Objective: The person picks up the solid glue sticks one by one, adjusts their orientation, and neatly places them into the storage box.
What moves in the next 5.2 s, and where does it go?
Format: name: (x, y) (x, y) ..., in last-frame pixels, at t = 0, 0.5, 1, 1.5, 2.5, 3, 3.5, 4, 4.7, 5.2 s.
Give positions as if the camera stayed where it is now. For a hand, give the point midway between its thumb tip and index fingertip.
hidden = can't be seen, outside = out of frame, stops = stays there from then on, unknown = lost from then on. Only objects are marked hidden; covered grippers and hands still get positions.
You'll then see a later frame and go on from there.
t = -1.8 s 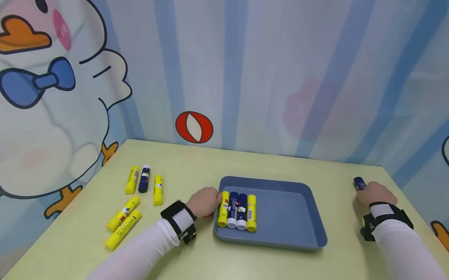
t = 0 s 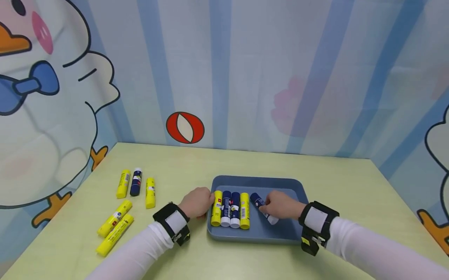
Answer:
dark blue glue stick: (264, 208) (262, 209) (258, 210) (255, 210) stops
left hand: (213, 196) (213, 196) (213, 196) (213, 196) (213, 196) (213, 196) (213, 196) (174, 175) (159, 189) (161, 189)
right hand: (260, 205) (257, 208) (255, 207) (252, 206) (300, 184) (297, 194) stops

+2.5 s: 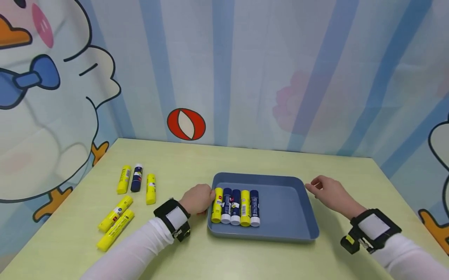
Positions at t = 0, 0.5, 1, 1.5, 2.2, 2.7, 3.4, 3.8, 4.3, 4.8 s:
yellow glue stick: (151, 189) (151, 189) (151, 189) (151, 189) (151, 189) (156, 189) (190, 176) (222, 174) (251, 185) (259, 196)
left hand: (213, 193) (213, 194) (213, 194) (174, 172) (160, 186) (162, 185) (195, 170) (221, 175) (247, 184) (253, 192)
right hand: (301, 183) (297, 193) (298, 194) (298, 195) (298, 194) (298, 194) (297, 194) (298, 193) (272, 176) (259, 193)

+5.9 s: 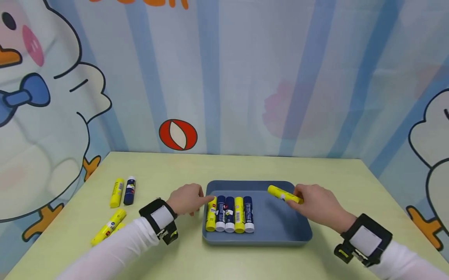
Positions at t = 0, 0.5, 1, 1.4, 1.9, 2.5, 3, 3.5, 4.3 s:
yellow glue stick: (285, 195) (291, 202) (292, 205) (291, 206) (290, 210) stops
yellow glue stick: (118, 229) (118, 229) (118, 229) (118, 229) (118, 229) (118, 229) (118, 229) (118, 229) (112, 238)
left hand: (209, 196) (208, 203) (208, 203) (209, 203) (207, 203) (208, 203) (199, 197) (154, 188) (123, 230)
right hand: (286, 199) (289, 202) (288, 206) (287, 208) (287, 199) (295, 203) stops

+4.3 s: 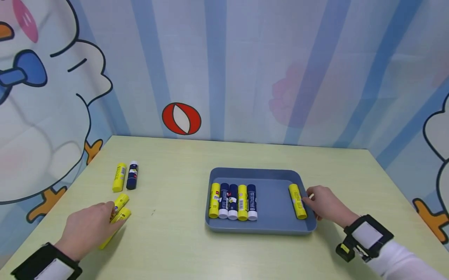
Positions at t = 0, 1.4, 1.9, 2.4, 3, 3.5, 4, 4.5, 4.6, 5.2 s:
yellow glue stick: (114, 227) (163, 198) (204, 182) (233, 187) (250, 189) (257, 190) (287, 186) (292, 191) (292, 192) (285, 197)
left hand: (127, 216) (176, 189) (208, 180) (233, 183) (247, 188) (243, 183) (210, 181) (211, 191) stops
right hand: (298, 196) (297, 195) (290, 175) (265, 172) (256, 187) (265, 188) (289, 186) (289, 192) (288, 193) (286, 200)

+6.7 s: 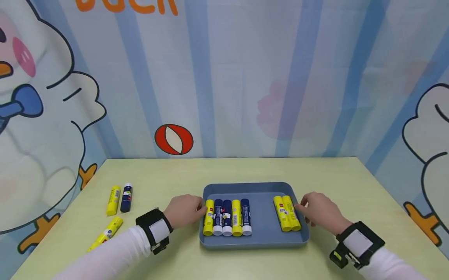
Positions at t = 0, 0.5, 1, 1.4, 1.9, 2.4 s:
left hand: (204, 206) (184, 207) (126, 205) (118, 219) (115, 230) unknown

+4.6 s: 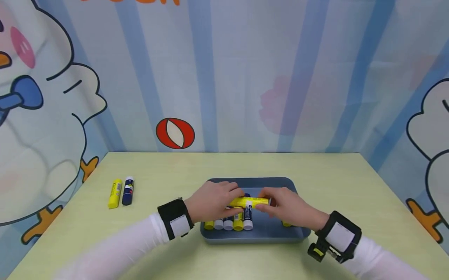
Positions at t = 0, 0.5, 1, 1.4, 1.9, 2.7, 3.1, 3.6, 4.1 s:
yellow glue stick: (250, 202) (267, 198) (277, 197) (279, 201) (273, 205) (275, 211) stops
left hand: (240, 199) (209, 191) (206, 198) (204, 200) (204, 200) (204, 200) (203, 198) (207, 200) (188, 196)
right hand: (254, 200) (270, 197) (278, 197) (278, 201) (273, 207) (270, 207) (285, 195) (294, 203) (293, 201)

